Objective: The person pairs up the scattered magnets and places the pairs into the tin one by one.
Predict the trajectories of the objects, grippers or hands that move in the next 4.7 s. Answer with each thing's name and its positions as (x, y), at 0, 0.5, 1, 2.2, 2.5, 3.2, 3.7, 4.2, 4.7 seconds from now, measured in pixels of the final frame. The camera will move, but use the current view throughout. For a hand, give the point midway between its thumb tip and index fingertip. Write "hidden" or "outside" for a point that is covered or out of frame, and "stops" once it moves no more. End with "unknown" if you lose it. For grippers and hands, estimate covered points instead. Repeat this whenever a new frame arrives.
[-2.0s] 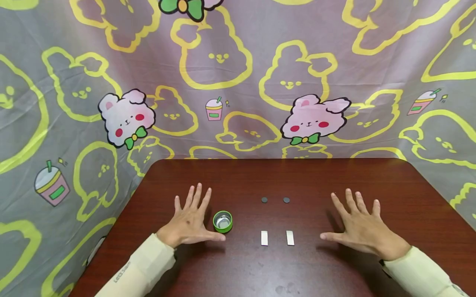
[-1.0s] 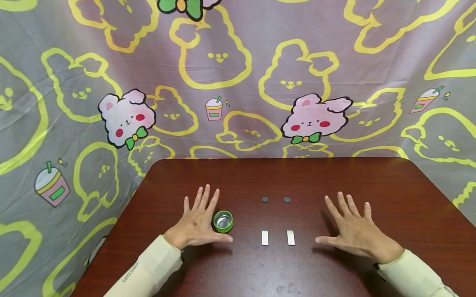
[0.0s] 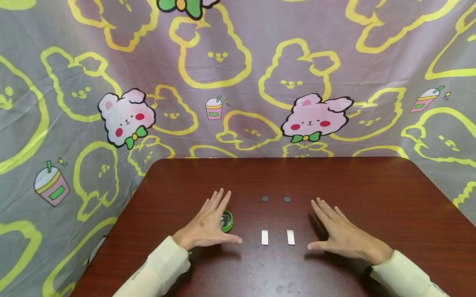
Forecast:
silver rectangular magnet: (265, 238) (265, 238) (265, 238) (265, 238) (265, 237) (270, 234) (276, 234) stops
left hand: (236, 215) (243, 215) (253, 222) (264, 232) (265, 234) (271, 232) (275, 232) (272, 230) (261, 220)
right hand: (309, 224) (304, 224) (300, 227) (291, 235) (289, 236) (285, 235) (281, 235) stops

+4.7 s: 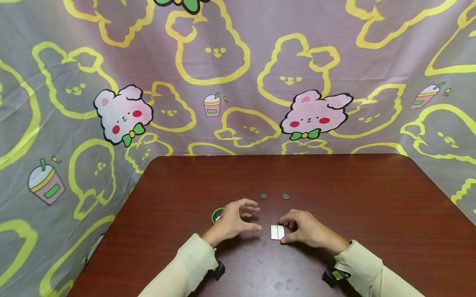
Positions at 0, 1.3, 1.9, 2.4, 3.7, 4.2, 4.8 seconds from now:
silver rectangular magnet: (274, 232) (274, 233) (274, 232) (274, 231) (255, 214) (246, 212) (237, 212)
silver rectangular magnet: (281, 232) (281, 232) (281, 232) (282, 231) (262, 213) (252, 212) (244, 212)
left hand: (260, 218) (227, 212) (224, 217) stops
right hand: (280, 233) (279, 235) (280, 237) (279, 231) (260, 209) (251, 207) (243, 207)

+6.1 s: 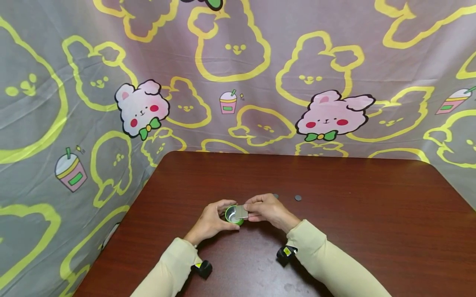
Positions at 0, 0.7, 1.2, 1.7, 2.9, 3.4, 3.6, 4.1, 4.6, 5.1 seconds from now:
left hand: (238, 216) (238, 216) (238, 216) (239, 216) (239, 217) (240, 216) (242, 210) (250, 200) (261, 196) (271, 196)
right hand: (244, 208) (240, 209) (242, 215) (241, 214) (242, 214) (244, 215) (248, 213) (262, 213) (278, 209) (288, 204)

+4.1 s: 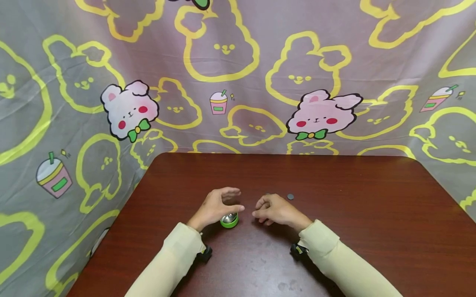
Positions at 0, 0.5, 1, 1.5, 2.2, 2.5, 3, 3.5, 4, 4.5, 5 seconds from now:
dark round magnet: (291, 196) hidden hidden hidden (290, 196) (290, 196) (290, 197) (285, 200) (282, 200) stops
left hand: (242, 200) (253, 196) (263, 196) (267, 194) (269, 195) (269, 194) (269, 195) stops
right hand: (254, 213) (270, 208) (280, 204) (286, 198) (292, 195) (292, 196) (291, 196) (287, 198) (284, 198) stops

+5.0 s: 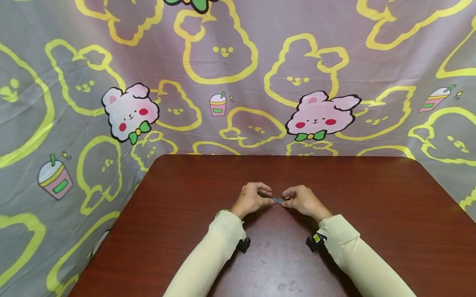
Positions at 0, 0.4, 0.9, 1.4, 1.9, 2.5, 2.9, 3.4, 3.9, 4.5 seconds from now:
dark round magnet: (275, 200) (274, 201) (274, 201) (275, 201) (275, 201) (277, 200) (278, 201) (276, 201) (268, 200) (256, 204)
dark round magnet: (280, 200) (280, 200) (280, 201) (281, 200) (280, 201) (281, 199) (281, 200) (279, 200) (272, 199) (259, 203)
left hand: (272, 196) (262, 194) (245, 198) (235, 205) (231, 210) (229, 215) (229, 217) stops
right hand: (282, 201) (281, 202) (280, 202) (281, 203) (281, 200) (281, 199) (281, 200) (279, 199) (271, 200) (259, 203)

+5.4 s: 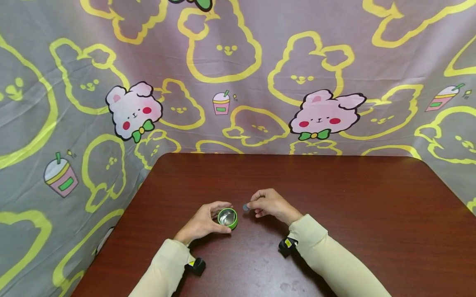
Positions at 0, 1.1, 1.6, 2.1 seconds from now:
dark round magnet: (245, 208) (235, 211) (231, 212) hidden
dark round magnet: (248, 206) (238, 209) (234, 211) hidden
right hand: (249, 207) (239, 210) (234, 212) (229, 211)

